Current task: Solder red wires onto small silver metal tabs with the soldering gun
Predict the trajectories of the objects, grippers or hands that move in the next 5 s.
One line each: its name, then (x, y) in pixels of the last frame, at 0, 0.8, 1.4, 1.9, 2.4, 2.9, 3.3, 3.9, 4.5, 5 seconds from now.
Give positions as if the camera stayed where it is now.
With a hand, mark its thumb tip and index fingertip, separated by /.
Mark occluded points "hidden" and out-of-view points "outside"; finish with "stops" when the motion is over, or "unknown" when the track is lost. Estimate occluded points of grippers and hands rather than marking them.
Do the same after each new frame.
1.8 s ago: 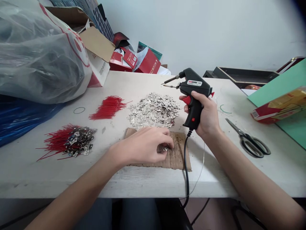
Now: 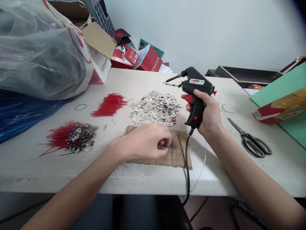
left hand: (163, 147)/(162, 149) (163, 151)/(162, 151) (169, 166)/(170, 144) (167, 160)/(170, 137) (140, 114)/(141, 106) (111, 111)/(113, 110) (110, 112)/(112, 112) (114, 106)/(116, 108) (152, 132)/(157, 125) (152, 135)/(162, 121)

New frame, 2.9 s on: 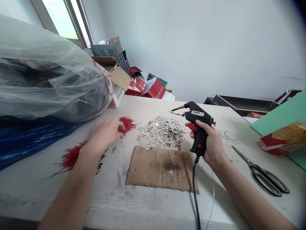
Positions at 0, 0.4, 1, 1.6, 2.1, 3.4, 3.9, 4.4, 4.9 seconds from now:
black soldering gun: (199, 121) (199, 121) (199, 121) (198, 122) (198, 122) (228, 206) (228, 207) hidden hidden
short red wire: hidden hidden hidden (163, 150) (164, 152) (159, 165) (166, 168) (166, 171) (166, 172)
left hand: (123, 134)/(125, 132) (122, 134)/(124, 134) (126, 130)/(128, 131) (160, 157)/(164, 151) (160, 160)/(169, 147) (150, 165)/(151, 171) (162, 167)/(166, 171) (162, 170)/(166, 173) (160, 170)/(167, 174)
right hand: (196, 119)/(192, 120) (197, 119)/(193, 120) (196, 119)/(192, 120) (195, 120)/(192, 120) (195, 120)/(191, 120) (216, 205)/(210, 203) (215, 208)/(209, 203) unknown

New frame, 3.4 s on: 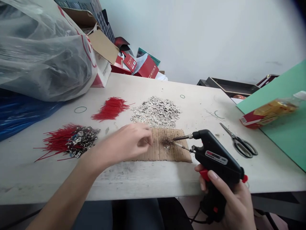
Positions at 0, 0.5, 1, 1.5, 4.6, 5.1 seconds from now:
short red wire: (156, 142) (163, 144) (163, 146) stops
left hand: (147, 143)/(148, 148) (159, 143)/(163, 146) (159, 146)/(163, 149) (157, 147)/(164, 149) (155, 147)/(159, 148) (157, 147)/(160, 146)

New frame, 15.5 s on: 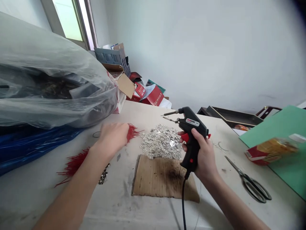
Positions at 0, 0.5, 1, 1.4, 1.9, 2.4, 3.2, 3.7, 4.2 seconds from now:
black soldering gun: (193, 132) (193, 140) (194, 140) (195, 139) stops
short red wire: hidden hidden hidden hidden (171, 169) (165, 170) (171, 172) hidden hidden
left hand: (125, 139)/(126, 137) (123, 140)/(123, 140) (138, 139)/(139, 141) (164, 164)/(166, 169) (168, 166)/(170, 164) (156, 154)/(160, 155) (166, 169)/(162, 169) (157, 163)/(154, 166) (148, 166)/(147, 155)
right hand: (194, 129)/(186, 129) (192, 137)/(185, 136) (193, 136)/(186, 135) (195, 135)/(188, 134) (195, 136)/(187, 134) (194, 136)/(187, 135) (194, 135)/(187, 134) stops

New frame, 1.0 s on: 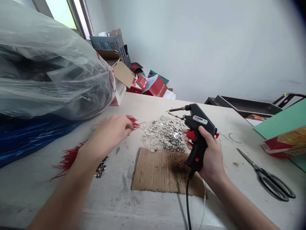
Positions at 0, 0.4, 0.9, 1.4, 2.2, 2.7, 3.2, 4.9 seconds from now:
black soldering gun: (200, 130) (202, 129) (202, 128) (201, 129) (201, 129) (203, 128) (202, 128) (234, 121)
scorched cardboard piece: (166, 172) (166, 172) (166, 172) (166, 172) (166, 172) (166, 172) (166, 172) (178, 180)
short red wire: hidden hidden (173, 162) (166, 163) (173, 165) hidden hidden hidden
left hand: (136, 131)/(138, 133) (165, 157)/(167, 162) (169, 159)/(172, 157) (157, 146)/(161, 147) (168, 162)/(163, 162) (158, 156)/(154, 159) (148, 159)/(146, 147) (129, 181)/(140, 181)
right hand: (200, 125)/(191, 125) (201, 125)/(193, 124) (201, 125)/(192, 124) (200, 126)/(192, 124) (201, 124)/(191, 124) (203, 124)/(193, 124) (203, 124)/(193, 124) (241, 115)/(234, 113)

